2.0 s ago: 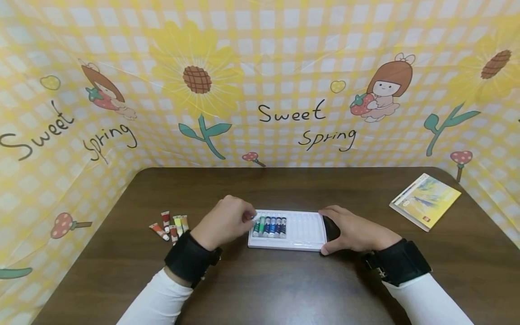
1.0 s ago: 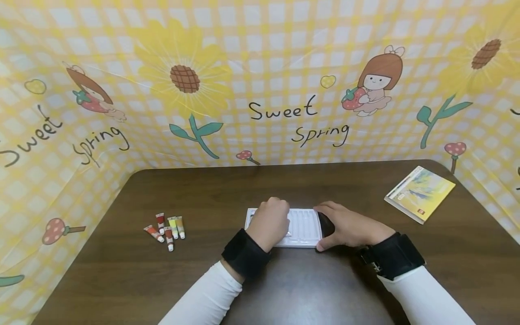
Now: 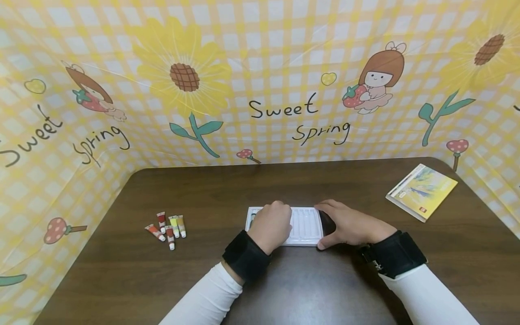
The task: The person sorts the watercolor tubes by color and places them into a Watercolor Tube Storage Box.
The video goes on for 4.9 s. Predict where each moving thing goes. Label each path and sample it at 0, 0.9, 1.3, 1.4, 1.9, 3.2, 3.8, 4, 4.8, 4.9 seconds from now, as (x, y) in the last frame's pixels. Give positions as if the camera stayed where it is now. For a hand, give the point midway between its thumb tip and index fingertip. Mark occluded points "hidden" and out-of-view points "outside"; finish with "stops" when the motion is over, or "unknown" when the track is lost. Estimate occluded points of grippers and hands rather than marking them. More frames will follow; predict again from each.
ochre paint tube: (181, 226) (181, 226) (181, 226) (181, 226) (181, 226) (181, 226) (180, 226) (183, 227) (199, 226) (201, 227)
left hand: (280, 220) (281, 218) (278, 214) (277, 214) (264, 210) (176, 212) (174, 220) (177, 224) (195, 226) (197, 227)

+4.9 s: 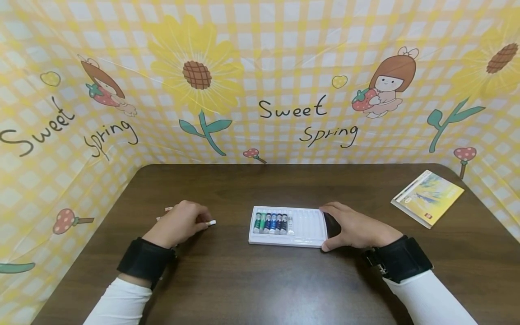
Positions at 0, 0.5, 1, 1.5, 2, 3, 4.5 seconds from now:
ochre paint tube: (207, 224) (208, 222) (208, 220) (209, 219) (218, 215) (287, 215) hidden
left hand: (202, 224) (204, 221) (201, 222) (201, 223) (213, 215) (275, 218) (291, 224)

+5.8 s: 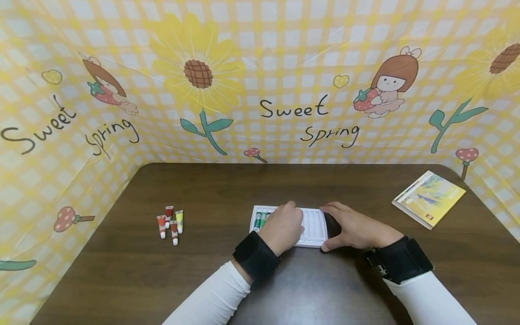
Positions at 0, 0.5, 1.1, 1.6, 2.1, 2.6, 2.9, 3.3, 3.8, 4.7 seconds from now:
yellow paint tube: (180, 220) (180, 220) (180, 220) (180, 220) (180, 220) (184, 221) (185, 221) (192, 221) (198, 218) (204, 218)
left hand: (292, 224) (292, 215) (276, 204) (226, 195) (175, 208) (174, 216) (178, 217) (183, 216) (191, 222) (196, 215)

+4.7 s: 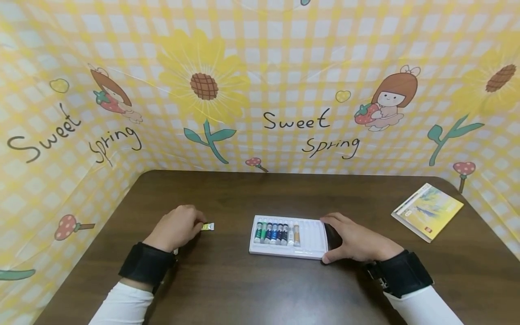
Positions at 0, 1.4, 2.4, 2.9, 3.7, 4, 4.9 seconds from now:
yellow paint tube: (206, 227) (204, 222) (208, 221) (236, 218) (283, 219) hidden hidden
left hand: (197, 223) (197, 225) (199, 224) (228, 220) (271, 225) (288, 228) (296, 232)

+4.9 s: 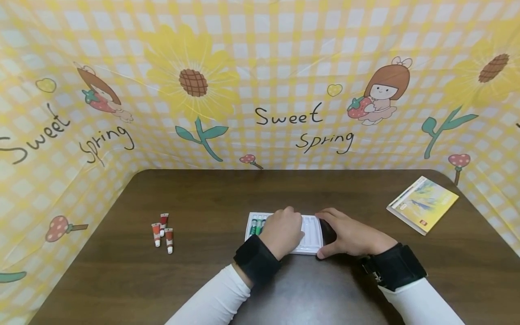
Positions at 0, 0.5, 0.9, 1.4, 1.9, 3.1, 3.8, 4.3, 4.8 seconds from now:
left hand: (290, 228) (289, 233) (289, 233) (288, 232) (279, 221) (228, 201) (168, 198) (156, 215) (160, 219)

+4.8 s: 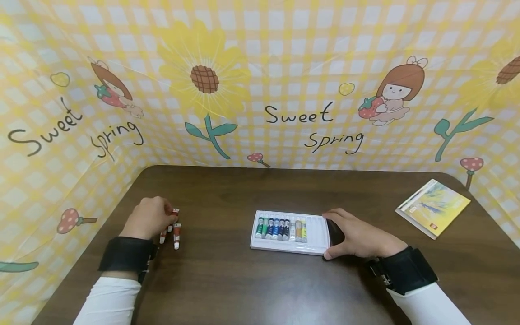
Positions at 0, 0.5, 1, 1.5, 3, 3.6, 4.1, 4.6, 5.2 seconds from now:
dark red paint tube: (174, 216) (177, 214) (184, 212) (186, 213) (188, 215) (189, 218) (187, 214) stops
left hand: (168, 215) (173, 215) (178, 215) stops

